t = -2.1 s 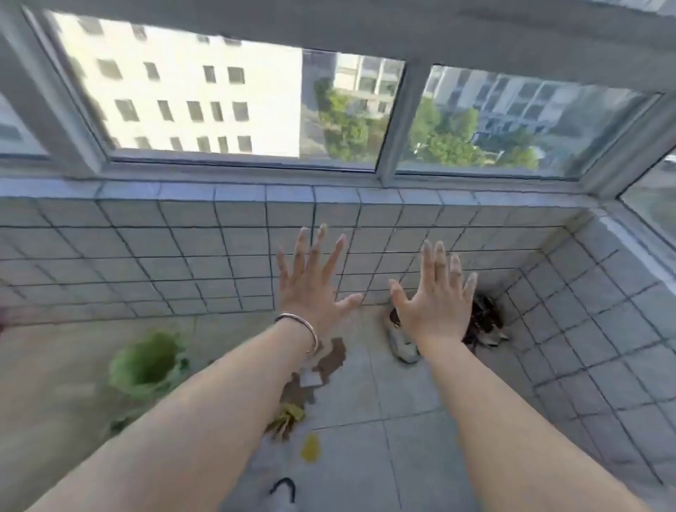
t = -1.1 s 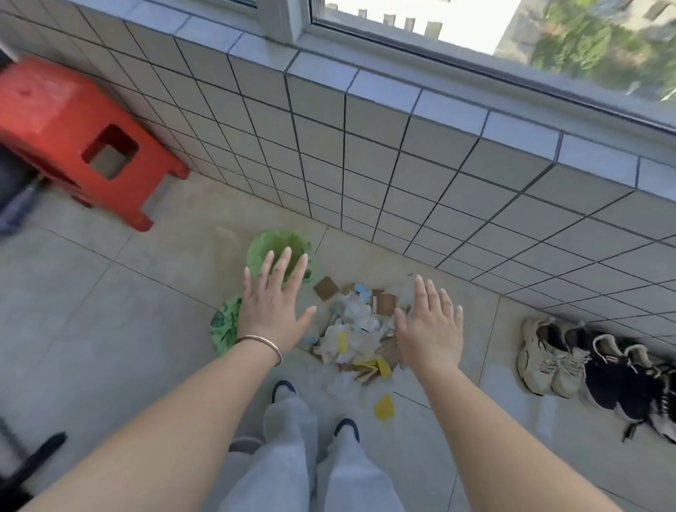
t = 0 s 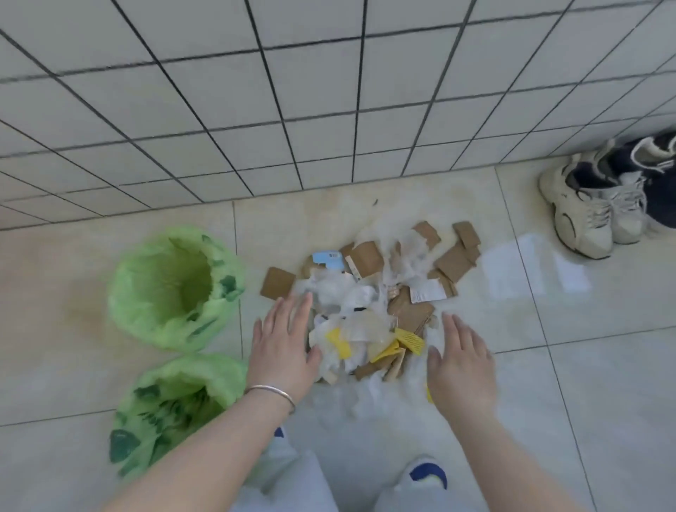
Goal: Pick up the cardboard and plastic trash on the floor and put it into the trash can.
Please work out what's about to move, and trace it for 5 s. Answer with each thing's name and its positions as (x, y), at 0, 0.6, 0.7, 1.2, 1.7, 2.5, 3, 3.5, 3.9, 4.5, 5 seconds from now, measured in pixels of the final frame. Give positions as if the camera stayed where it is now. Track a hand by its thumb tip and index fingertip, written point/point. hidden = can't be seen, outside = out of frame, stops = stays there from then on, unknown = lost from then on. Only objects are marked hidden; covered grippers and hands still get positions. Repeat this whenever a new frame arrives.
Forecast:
white torn paper with label and cardboard scraps: hidden hidden hidden hidden (323, 341) (323, 341) (323, 341) (339, 333) (337, 330) (339, 333) (322, 344)
blue, white and orange carton scrap: hidden hidden hidden hidden (294, 362) hidden hidden hidden hidden (300, 365) (303, 352)
yellow foam net: (338, 341) (338, 341) (338, 341) (338, 341) (338, 341) (338, 341) (338, 341) (338, 341) (364, 333) (362, 338) (357, 339)
translucent plastic wrap: (364, 325) (364, 325) (364, 325) (364, 325) (364, 325) (357, 338) (381, 323) (393, 309) stops
left hand: (317, 337)/(304, 285) (353, 311)/(349, 281) (352, 318)/(349, 289) (340, 345)/(346, 334) (340, 382)/(348, 367) (303, 339)/(300, 319) (313, 333)/(304, 326) (327, 336)/(327, 338) (321, 332)/(327, 331) (297, 367)/(299, 357) (298, 351)/(296, 354)
right hand: (433, 342)/(448, 310) (408, 325)/(416, 304) (409, 332)/(415, 312) (406, 349)/(415, 342) (392, 377)/(395, 366) (345, 359)/(343, 356) (355, 322)/(368, 297) (361, 333)/(372, 315) (359, 337)/(359, 336) (352, 338)/(348, 342) (331, 349)/(334, 348)

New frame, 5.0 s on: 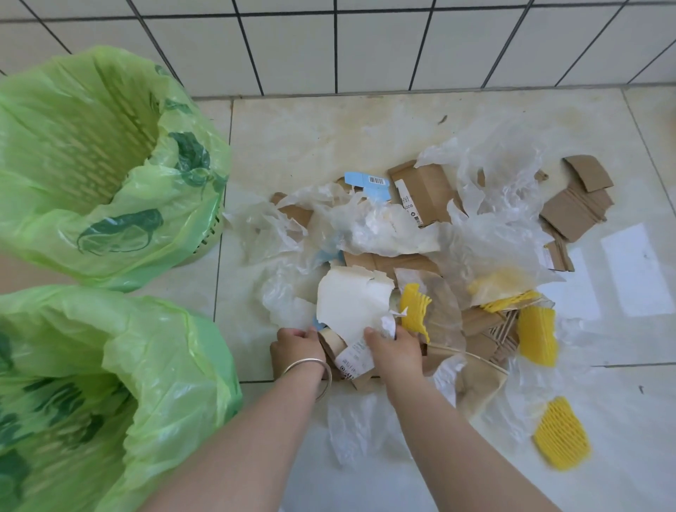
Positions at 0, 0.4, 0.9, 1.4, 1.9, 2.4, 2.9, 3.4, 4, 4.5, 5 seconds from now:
white torn paper with label and cardboard scraps: (355, 309) (371, 307) (400, 301) (412, 291) (429, 286) (421, 284) (416, 284) (417, 256) (442, 181) hidden (48, 379)
blue, white and orange carton scrap: (316, 326) (300, 309) (283, 295) (303, 280) (339, 285) (360, 291) (355, 273) (318, 272) (201, 224) hidden outside
yellow foam net: (414, 310) (427, 307) (448, 308) (459, 300) (475, 300) (467, 298) (462, 301) (450, 301) stops
left hand: (307, 327)/(302, 334) (322, 312)/(309, 324) (308, 297)/(262, 313) (302, 283)/(295, 278) (321, 266)/(323, 283) (353, 271)/(351, 273) (346, 259)/(348, 264) (318, 261)/(310, 272) (271, 194)/(247, 239) outside outside
right hand: (365, 327)/(368, 327) (374, 335)/(377, 329) (396, 327)/(404, 320) (406, 318)/(411, 310) (422, 309)/(429, 301) (413, 307)/(421, 302) (414, 306)/(421, 300) (415, 285)/(424, 271) (398, 249)/(394, 245) outside/(36, 392) (104, 392)/(133, 373)

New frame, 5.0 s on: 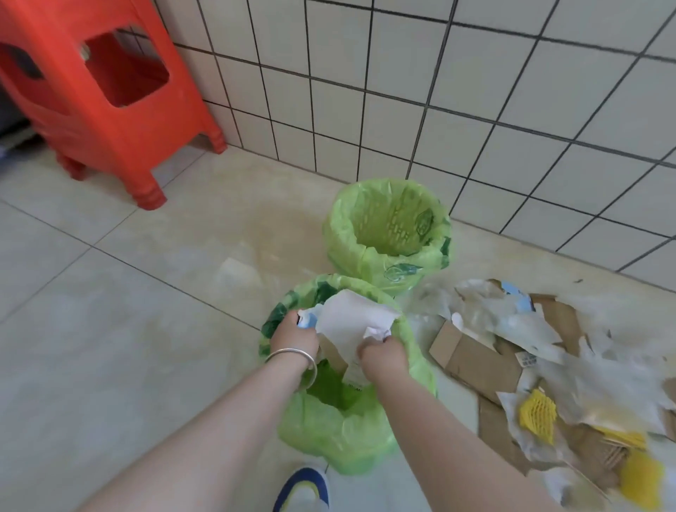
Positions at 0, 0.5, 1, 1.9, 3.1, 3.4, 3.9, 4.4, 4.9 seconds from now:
white torn paper with label and cardboard scraps: (352, 325) (338, 350) (346, 338) (349, 349) stops
blue, white and orange carton scrap: (308, 318) hidden hidden (317, 359) stops
taped brown cardboard pieces: hidden hidden hidden hidden (620, 413) (620, 413) (620, 413) (620, 413) (594, 421)
flattened tan paper cup: hidden hidden hidden hidden hidden hidden (629, 387) (642, 389) (601, 443)
folded yellow foam net: (632, 427) (632, 427) (632, 427) (632, 427) (632, 427) (632, 427) (630, 375) (655, 396) outside
translucent plastic wrap: (636, 382) (636, 382) (636, 382) (636, 382) (636, 382) (599, 357) (585, 346) (568, 345) (568, 345)
left hand: (307, 328)/(311, 320) (313, 344)/(310, 347) (331, 351)/(330, 357) (660, 417)/outside (582, 436)/(575, 398) (564, 406)/(564, 374) (564, 366)/(564, 346) (553, 381)/(544, 365) (569, 404)/(552, 403)
right hand: (369, 346)/(370, 345) (343, 357)/(350, 367) (347, 352)/(348, 359) (642, 423)/(611, 404) (595, 437)/(584, 419) (586, 422)/(572, 393) (616, 410)/(620, 384) (660, 389)/(659, 401) (619, 434)/(630, 436)

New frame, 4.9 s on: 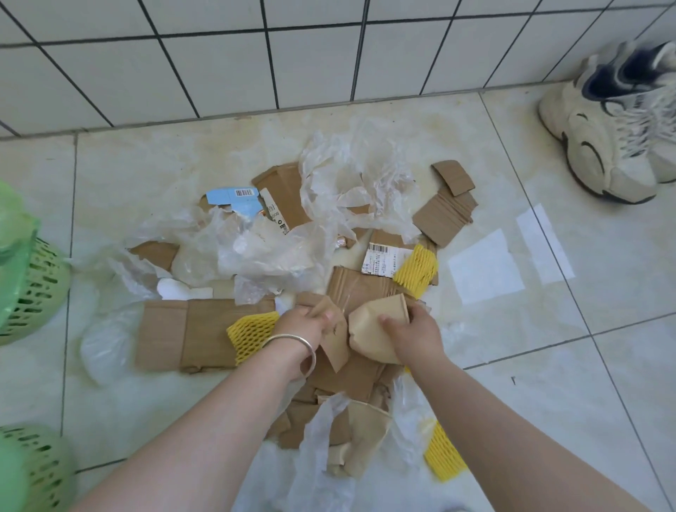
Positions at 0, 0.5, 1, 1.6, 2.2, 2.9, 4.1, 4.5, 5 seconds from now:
taped brown cardboard pieces: (344, 329) (348, 334) (322, 320) outside hidden outside outside stops
flattened tan paper cup: (377, 328) (382, 339) (370, 334) (196, 286) hidden outside outside hidden hidden
brown cardboard rectangle with flap: (195, 336) (195, 336) (195, 336) (195, 336) (195, 336) (195, 336) (195, 336) (204, 335) (211, 336)
left hand: (331, 312)/(324, 313) (340, 313)/(338, 313) (310, 305)/(312, 306) (9, 296)/outside outside outside (209, 373)/(210, 355) (171, 300)/(177, 284) (179, 295)/(169, 291)
right hand: (385, 311)/(402, 298) (382, 324)/(390, 318) (371, 319)/(365, 317) (198, 257)/(222, 221) outside outside (216, 366)/(204, 365) (215, 314)/(207, 301) (213, 324)/(222, 288)

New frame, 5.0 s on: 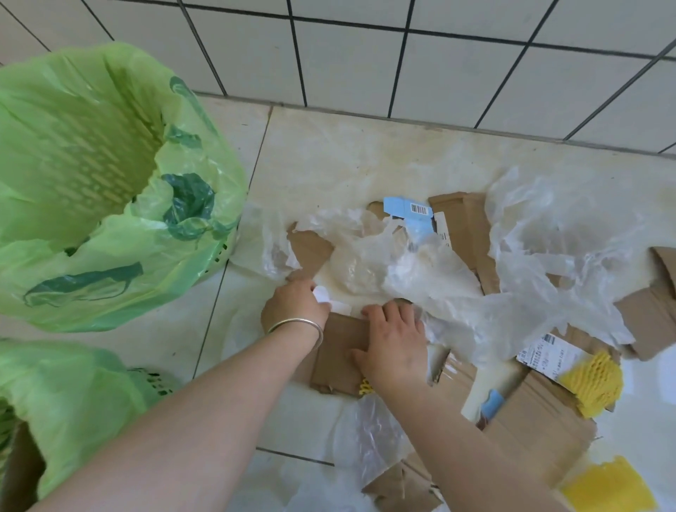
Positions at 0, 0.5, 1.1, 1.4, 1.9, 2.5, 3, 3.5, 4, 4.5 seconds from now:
white paper scrap: (321, 296) (320, 329) (333, 346) (382, 331) (408, 319) (356, 321) outside outside hidden hidden
brown cardboard rectangle with flap: (340, 354) (380, 372) (402, 373) (449, 361) (484, 339) (475, 288) (153, 389) outside (69, 463) outside
left hand: (323, 300)/(312, 290) (327, 294)/(311, 275) (351, 310)/(346, 319) (397, 300)/(391, 308) (420, 286)/(424, 294) (356, 296)/(346, 298) outside outside (48, 452)/(48, 451) outside
right hand: (348, 344)/(364, 307) (390, 373)/(398, 345) (413, 369)/(418, 340) (445, 350)/(454, 332) (482, 325)/(489, 319) (491, 275)/(488, 257) (167, 381)/(187, 329) outside (60, 480)/(122, 405) outside

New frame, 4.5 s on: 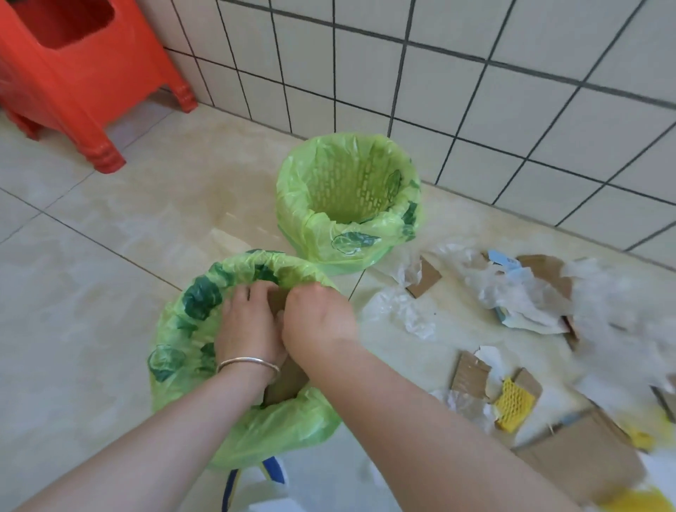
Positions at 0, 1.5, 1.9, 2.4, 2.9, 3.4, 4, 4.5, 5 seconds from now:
blue barcode carton piece with white scraps: (507, 263) (507, 263) (507, 263) (507, 263) (502, 257) (498, 291) (520, 302) (530, 317) (501, 331)
crumpled tan paper scrap: hidden hidden hidden hidden (477, 246) (474, 276) (476, 274) (455, 277) (445, 280)
left hand: (275, 311)/(272, 286) (500, 288)/(511, 264) (504, 277)/(500, 281) (486, 274)/(480, 252) (467, 265)/(464, 249) (458, 305)/(460, 295) (473, 274)/(456, 247) (443, 270)/(430, 277) (440, 278)/(420, 280)
right hand: (295, 299)/(295, 298) (543, 306)/(557, 283) (539, 279)/(534, 271) (509, 295)/(517, 284) (502, 285)/(507, 268) (491, 306)/(502, 305) (508, 296)/(510, 301) (528, 311)/(535, 317) (500, 325)/(541, 319)

